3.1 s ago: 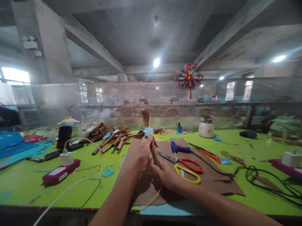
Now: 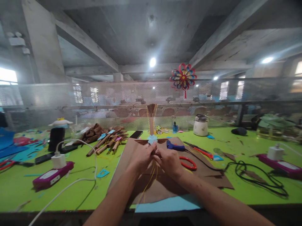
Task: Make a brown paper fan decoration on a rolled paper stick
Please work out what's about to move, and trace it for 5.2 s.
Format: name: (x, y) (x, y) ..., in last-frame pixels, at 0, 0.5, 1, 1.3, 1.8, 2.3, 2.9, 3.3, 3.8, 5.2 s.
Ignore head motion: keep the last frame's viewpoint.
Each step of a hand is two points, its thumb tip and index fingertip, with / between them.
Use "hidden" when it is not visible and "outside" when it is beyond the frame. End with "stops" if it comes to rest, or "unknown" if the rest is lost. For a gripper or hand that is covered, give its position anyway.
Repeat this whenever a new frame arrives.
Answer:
brown paper fan on a rolled stick with blue flower and yellow string: (152, 138) (146, 136) (150, 137) (149, 137) (146, 137) (144, 136) (143, 136) (144, 136) (143, 135) (162, 140)
left hand: (158, 143)/(157, 150) (152, 140)/(153, 143) (154, 142)/(157, 142) (153, 141)/(157, 143) (151, 139)/(154, 143) (149, 138)/(151, 143) (147, 137)/(150, 142) (149, 137)/(151, 142) (149, 137)/(151, 142) (164, 149)/(157, 160)
right hand: (154, 156)/(157, 156) (156, 151)/(153, 149) (152, 158)/(154, 158) (152, 157)/(154, 160) (152, 159)/(157, 160) (156, 153)/(159, 156) (157, 157)/(157, 158) (154, 155)/(156, 160) (154, 160)/(154, 163) (184, 125)/(185, 128)

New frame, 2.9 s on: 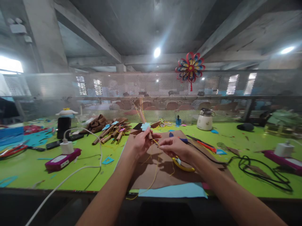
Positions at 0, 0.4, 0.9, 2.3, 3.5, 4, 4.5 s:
brown paper fan on a rolled stick with blue flower and yellow string: (146, 127) (147, 127) (146, 127) (165, 131) (163, 131) (167, 133) (166, 133)
left hand: (150, 128)/(153, 133) (152, 128)/(154, 133) (152, 128)/(154, 133) (167, 140)/(160, 150) (168, 139)/(163, 149) (166, 144)/(162, 141) unknown
right hand: (160, 147)/(159, 148) (157, 145)/(158, 151) (156, 151)/(157, 153) (189, 118)/(189, 120) (170, 129)/(171, 131) (195, 115)/(195, 116) (198, 114)/(199, 118)

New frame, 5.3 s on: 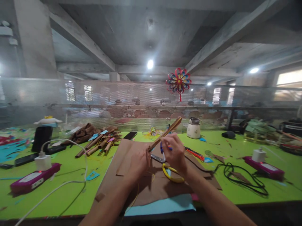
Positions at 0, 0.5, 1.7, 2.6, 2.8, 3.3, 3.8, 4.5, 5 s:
brown paper fan on a rolled stick with blue flower and yellow string: (155, 144) (157, 145) (153, 143) (162, 148) (162, 147) (140, 137) (141, 137) (133, 138) (128, 138)
left hand: (150, 152)/(150, 150) (147, 152)/(150, 150) (154, 152)/(155, 155) (164, 160)/(162, 169) (165, 159)/(163, 170) (146, 139)/(147, 144) (145, 140)/(149, 143) (137, 136)/(138, 140) (131, 134)/(133, 141)
right hand: (165, 141)/(162, 140) (186, 126)/(185, 127) (168, 135)/(168, 132) (165, 137)/(166, 139) (163, 137)/(163, 141) (167, 133)/(166, 139) (143, 165)/(141, 157) (143, 162)/(142, 169) (138, 181)/(140, 190)

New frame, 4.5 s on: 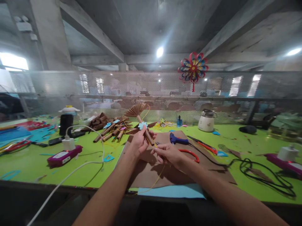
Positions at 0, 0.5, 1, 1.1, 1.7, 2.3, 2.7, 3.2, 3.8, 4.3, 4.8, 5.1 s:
brown paper fan on a rolled stick with blue flower and yellow string: (143, 126) (137, 126) (137, 125) (135, 125) (136, 125) (145, 125) (146, 125) (148, 126) (150, 125) (159, 119) (160, 118) (145, 114)
left hand: (146, 125)/(148, 129) (141, 123)/(143, 129) (141, 122)/(143, 128) (140, 121)/(142, 128) (144, 123)/(143, 128) (154, 128)/(152, 132) (153, 129)/(156, 132) (153, 129)/(156, 130) (154, 129)/(156, 132) (164, 140)/(164, 143) (164, 143)/(163, 144) (150, 132)/(150, 134)
right hand: (152, 149)/(152, 156) (149, 165)/(150, 173) (153, 176)/(154, 183) (152, 180)/(154, 187) (157, 182)/(161, 191) (146, 158)/(150, 161) (146, 157)/(151, 159) (147, 158)/(150, 159) (148, 155)/(151, 157) (154, 150)/(155, 149) (154, 149)/(155, 148) (151, 151)/(155, 155)

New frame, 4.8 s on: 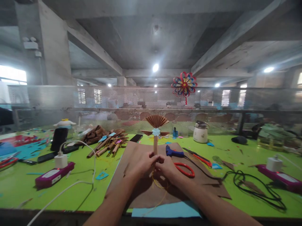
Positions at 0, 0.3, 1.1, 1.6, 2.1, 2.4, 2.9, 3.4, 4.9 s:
brown paper fan on a rolled stick with blue flower and yellow string: (156, 132) (143, 129) (124, 133) (112, 135) (115, 134) stops
left hand: (161, 158)/(160, 159) (147, 146)/(147, 148) unknown
right hand: (151, 164)/(152, 163) (148, 167)/(151, 171) (149, 182)/(148, 185) (149, 184)/(148, 187) (147, 174)/(150, 179) (150, 165)/(155, 173) (149, 167)/(154, 174) (148, 169)/(153, 175) (148, 170)/(151, 176)

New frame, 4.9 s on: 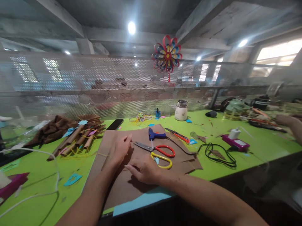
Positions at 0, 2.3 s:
right hand: (126, 168)/(131, 171) (124, 205)/(117, 205)

